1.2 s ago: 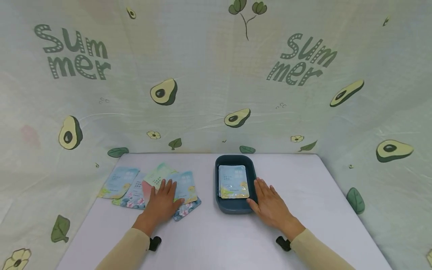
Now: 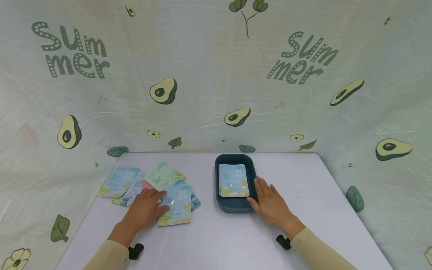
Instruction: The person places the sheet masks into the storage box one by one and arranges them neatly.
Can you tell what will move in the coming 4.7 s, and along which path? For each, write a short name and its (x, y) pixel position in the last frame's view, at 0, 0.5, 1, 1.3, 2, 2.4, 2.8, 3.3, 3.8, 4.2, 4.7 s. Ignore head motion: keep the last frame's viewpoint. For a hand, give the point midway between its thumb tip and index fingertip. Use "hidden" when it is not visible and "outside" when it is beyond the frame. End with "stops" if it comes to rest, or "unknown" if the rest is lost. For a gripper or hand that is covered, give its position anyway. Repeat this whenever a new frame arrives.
light blue mask packet with yellow flowers: (175, 205) (176, 205) (176, 187) (177, 190) (174, 188) (177, 188) (181, 177) (190, 173) (208, 168) (224, 167) (230, 167)
left hand: (166, 204) (171, 201) (168, 185) (167, 184) (167, 183) (168, 183) (170, 174) (179, 168) (199, 163) (216, 162) (222, 162)

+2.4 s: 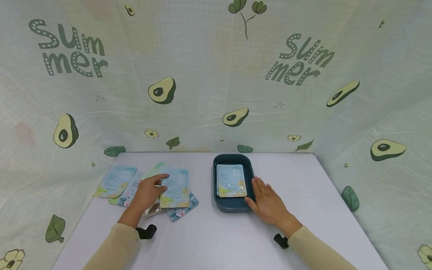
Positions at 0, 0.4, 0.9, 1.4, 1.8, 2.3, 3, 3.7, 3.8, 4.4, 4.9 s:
light blue mask packet with yellow flowers: (175, 188) (179, 177) (188, 172) (206, 168) (222, 167) (228, 167) (232, 172) (234, 176) (234, 176) (232, 181) (232, 181)
left hand: (166, 183) (168, 174) (177, 168) (197, 163) (214, 162) (220, 162) (226, 168) (227, 169) (227, 169) (222, 166) (189, 172)

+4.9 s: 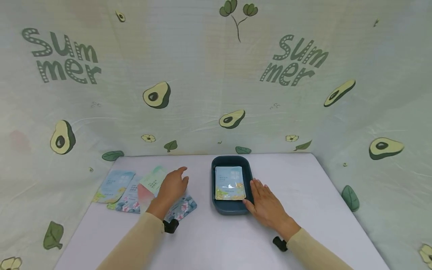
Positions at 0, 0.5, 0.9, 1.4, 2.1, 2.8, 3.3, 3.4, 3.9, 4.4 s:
blue mask packet with pink flowers: (181, 205) (178, 199) (177, 203) (172, 205) (172, 203) (172, 189) (172, 189) (172, 190) (175, 193) (187, 184)
left hand: (187, 175) (183, 206) (181, 215) (170, 196) (169, 196) (162, 183) (163, 181) (164, 185) (167, 185) (178, 176)

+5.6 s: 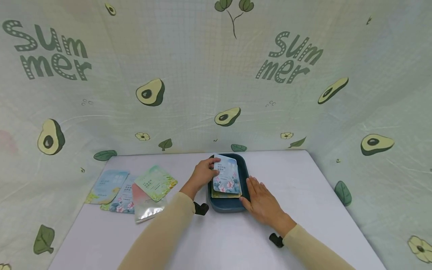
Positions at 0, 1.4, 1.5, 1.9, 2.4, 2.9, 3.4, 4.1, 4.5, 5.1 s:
blue mask packet with pink flowers: (226, 174) (229, 186) stops
light green mask packet: (156, 183) (156, 183) (156, 183) (156, 179) (170, 187) (180, 200) (180, 200) (181, 193) (182, 185) (186, 190)
left hand: (221, 167) (191, 163) (182, 167) (163, 182) (181, 196) (175, 198) (176, 195) (175, 189) (170, 176) (176, 184)

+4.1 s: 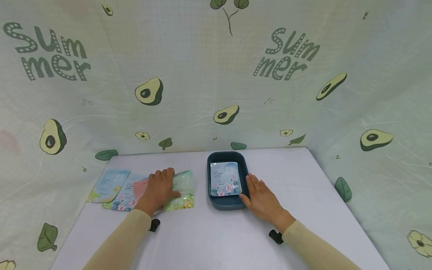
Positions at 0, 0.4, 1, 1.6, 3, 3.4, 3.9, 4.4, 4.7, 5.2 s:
light green mask packet: (180, 190) (179, 182) (184, 188) (183, 184) (224, 171) (226, 174) (226, 175) (224, 178) stops
pink and silver mask packet: (140, 190) (140, 190) (140, 190) (140, 190) (140, 190) (140, 190) (140, 190) (140, 190) (140, 190) (149, 190)
left hand: (175, 187) (170, 175) (176, 183) (175, 179) (217, 164) (220, 167) (216, 166) (199, 162) (175, 179) (155, 205)

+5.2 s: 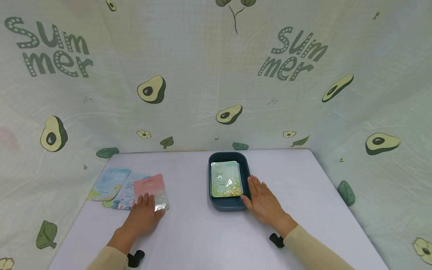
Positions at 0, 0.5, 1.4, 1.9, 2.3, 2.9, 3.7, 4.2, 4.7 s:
pink and silver mask packet: (151, 193) (162, 194) (164, 197) (166, 195) (171, 190) (176, 189) (177, 186) (193, 173) (224, 175)
left hand: (156, 205) (165, 205) (159, 193) (161, 188) (166, 176) (169, 180) (169, 178) (186, 166) (217, 167)

